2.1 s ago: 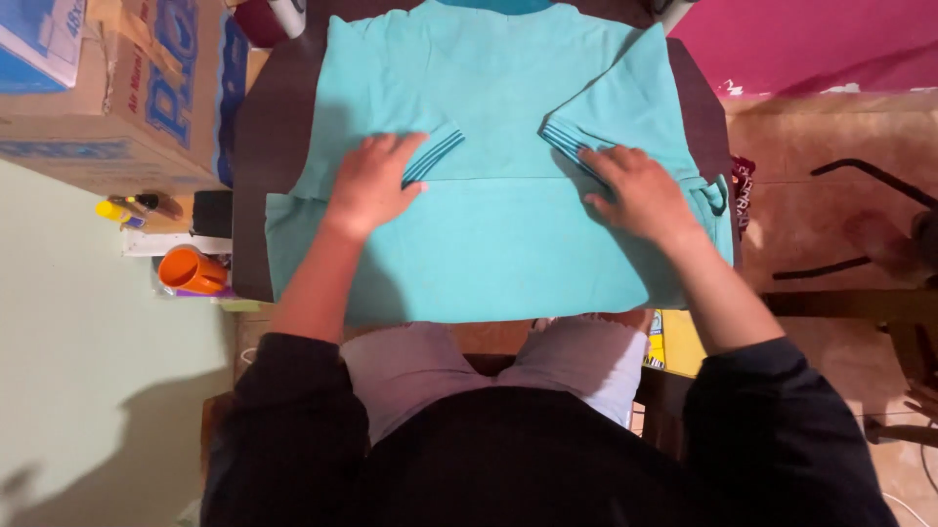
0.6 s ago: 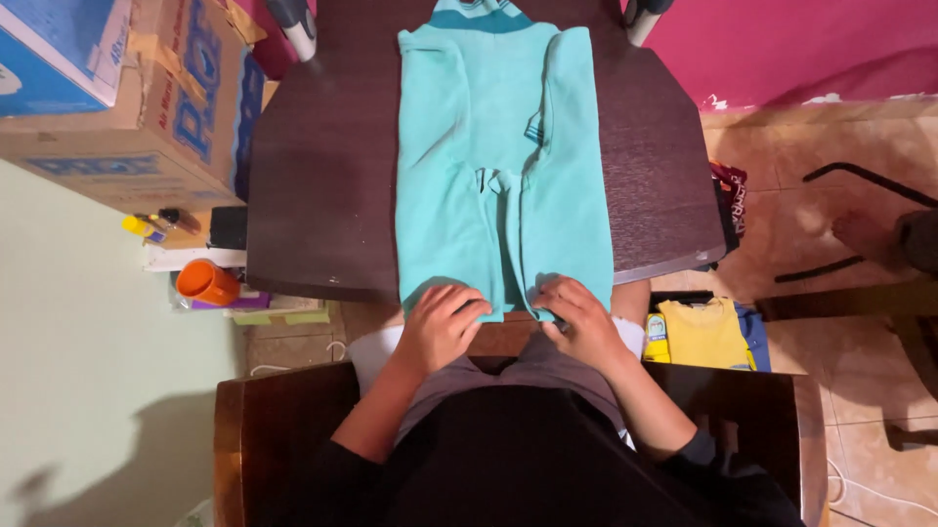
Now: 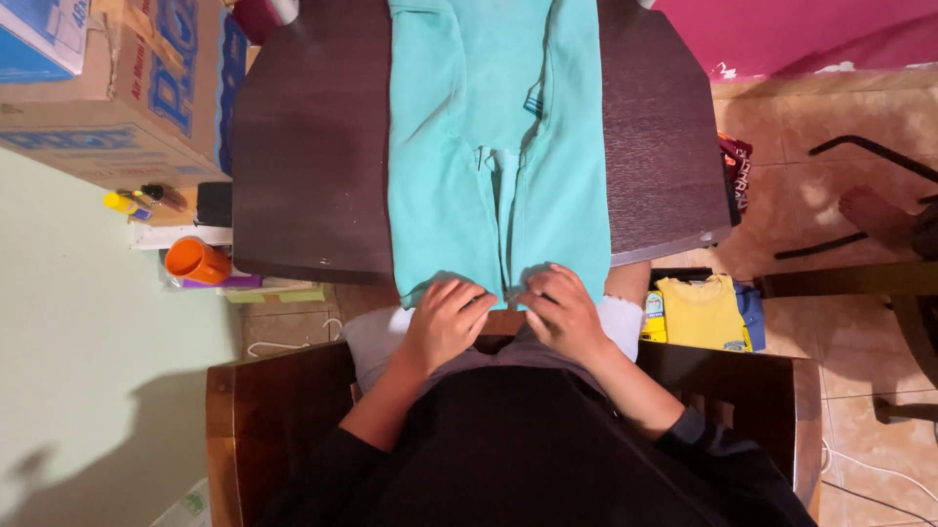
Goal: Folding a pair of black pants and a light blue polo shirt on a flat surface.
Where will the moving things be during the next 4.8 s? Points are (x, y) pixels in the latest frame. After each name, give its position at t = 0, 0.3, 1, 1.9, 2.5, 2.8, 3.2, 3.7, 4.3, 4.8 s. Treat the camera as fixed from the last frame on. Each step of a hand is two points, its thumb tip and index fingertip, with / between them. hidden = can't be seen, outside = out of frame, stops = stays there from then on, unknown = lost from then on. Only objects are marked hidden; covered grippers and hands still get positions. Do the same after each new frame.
left hand: (485, 303)/(491, 302) (475, 308)/(485, 307) (406, 313)/(414, 313) (498, 312)/(495, 306) (471, 63)/(449, 58) (456, 31)/(446, 36) (467, 41)/(456, 37) (471, 59)/(455, 67) (494, 193)/(479, 199) (478, 185)/(471, 187)
right hand: (526, 306)/(519, 298) (515, 313)/(511, 308) (598, 296)/(598, 287) (518, 314)/(520, 302) (538, 32)/(565, 20) outside (502, 31)/(514, 30) (510, 51)/(516, 43) (507, 199)/(511, 172) (506, 184)/(509, 175)

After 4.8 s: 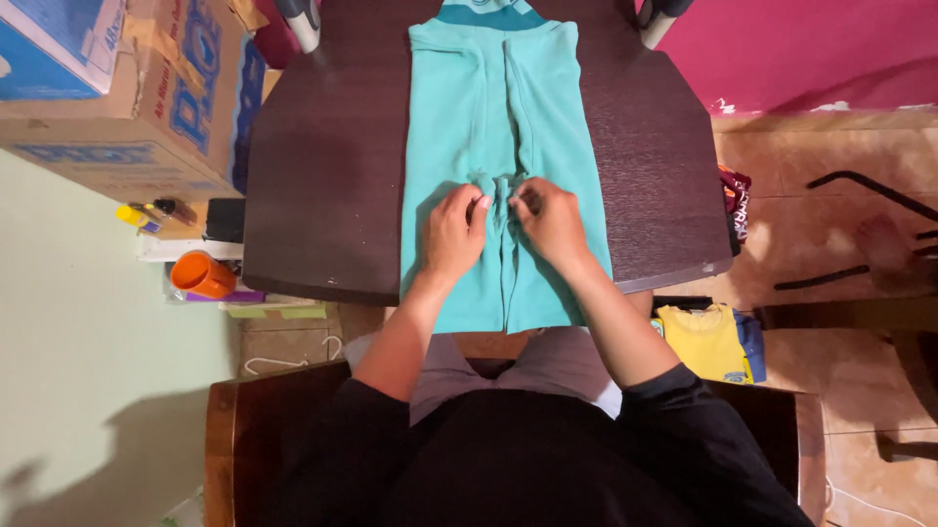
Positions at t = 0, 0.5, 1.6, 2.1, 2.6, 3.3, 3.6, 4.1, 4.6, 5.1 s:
light blue polo shirt: (500, 168) (498, 166) (497, 170) (505, 148) (507, 121) (511, 161) (509, 172) (507, 163) (517, 167) (515, 167)
left hand: (487, 202)/(480, 204) (497, 227)/(490, 206) (425, 21)/(419, 0) outside (414, 144)/(420, 129) (411, 229)/(421, 224) (414, 241)/(420, 226) (428, 53)/(421, 62) (435, 88)/(413, 37) (432, 145)/(417, 96)
right hand: (513, 202)/(517, 194) (523, 228)/(530, 192) (554, 27)/(557, 18) outside (594, 161)/(591, 144) (588, 228)/(587, 220) (590, 238)/(584, 224) (601, 69)/(606, 84) (601, 88)/(632, 48) (621, 140)/(654, 84)

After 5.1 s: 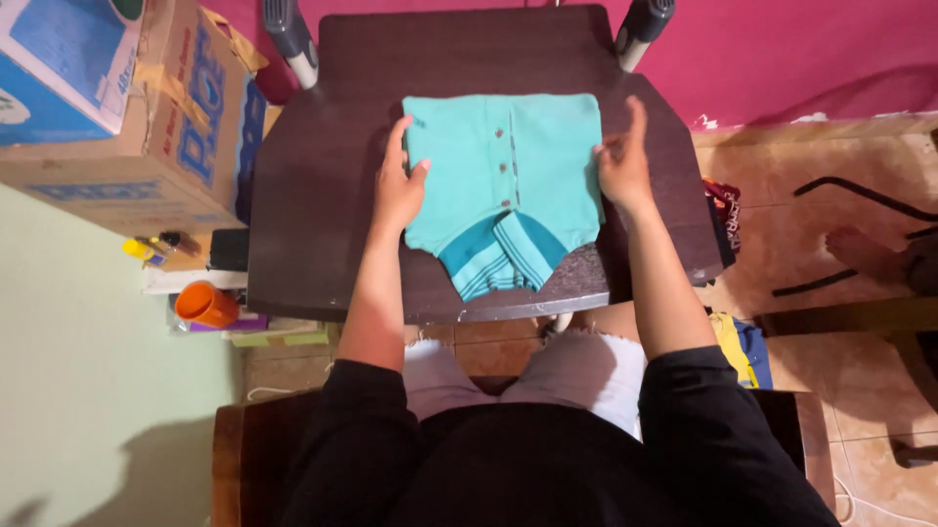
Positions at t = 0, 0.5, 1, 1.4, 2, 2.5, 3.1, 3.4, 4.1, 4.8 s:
light blue polo shirt: (503, 183) (501, 182) (499, 184) (498, 183) (497, 180) (498, 229) (497, 224) (494, 201) (503, 197) (496, 194)
left hand: (421, 165)/(405, 119) (417, 200)/(408, 161) (418, 208)/(420, 185) (465, 139)/(454, 94) (476, 131)/(441, 91) (471, 192)/(438, 152) (397, 152)/(404, 140) (390, 133)/(402, 113) (395, 129)/(407, 108) (404, 134)/(391, 129)
right hand: (604, 154)/(631, 99) (601, 188)/(624, 150) (589, 207)/(610, 165) (550, 144)/(561, 105) (522, 126)/(542, 89) (523, 179)/(542, 137) (578, 144)/(568, 121) (574, 122)/(570, 103) (582, 117)/(575, 103) (568, 117)/(582, 121)

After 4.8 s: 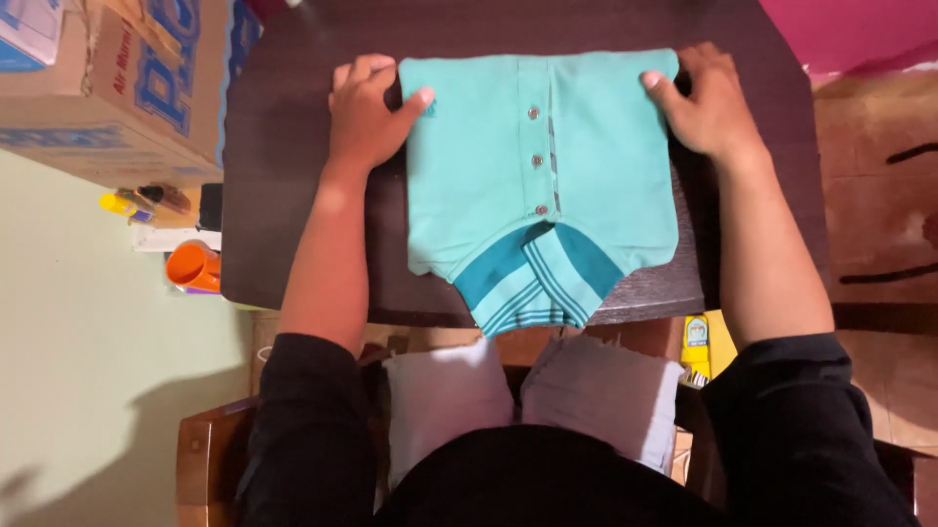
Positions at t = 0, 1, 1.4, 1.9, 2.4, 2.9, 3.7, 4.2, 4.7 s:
light blue polo shirt: (539, 176) (549, 179) (558, 158) (577, 57) (568, 127) (587, 209) (573, 288) outside (862, 324)
left hand: (422, 91)/(406, 80) (438, 98)/(421, 41) (390, 64)/(393, 51) (333, 57)/(343, 51) (430, 112)/(414, 69) (460, 334)/(418, 300) (536, 434)/(532, 385) (933, 471)/outside (767, 330)/(773, 329)
right hand: (652, 73)/(668, 78) (599, 126)/(627, 48) (504, 136)/(486, 77) (547, 20)/(605, 2) (499, 258)/(523, 193) (534, 350)/(557, 299) (685, 326)/(702, 317) outside (934, 316)/outside

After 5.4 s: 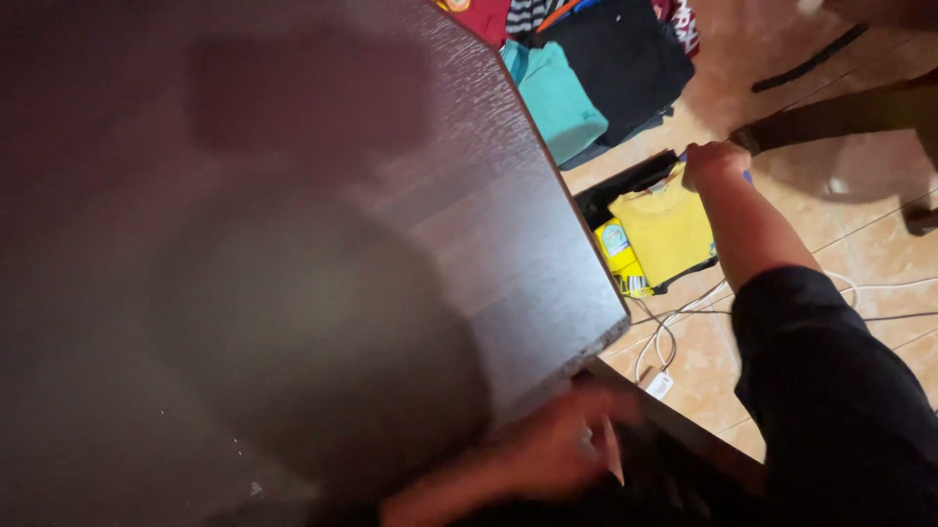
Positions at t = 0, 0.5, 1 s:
right hand: (676, 180)/(691, 159) (635, 244)/(652, 241) (650, 235)/(653, 230)

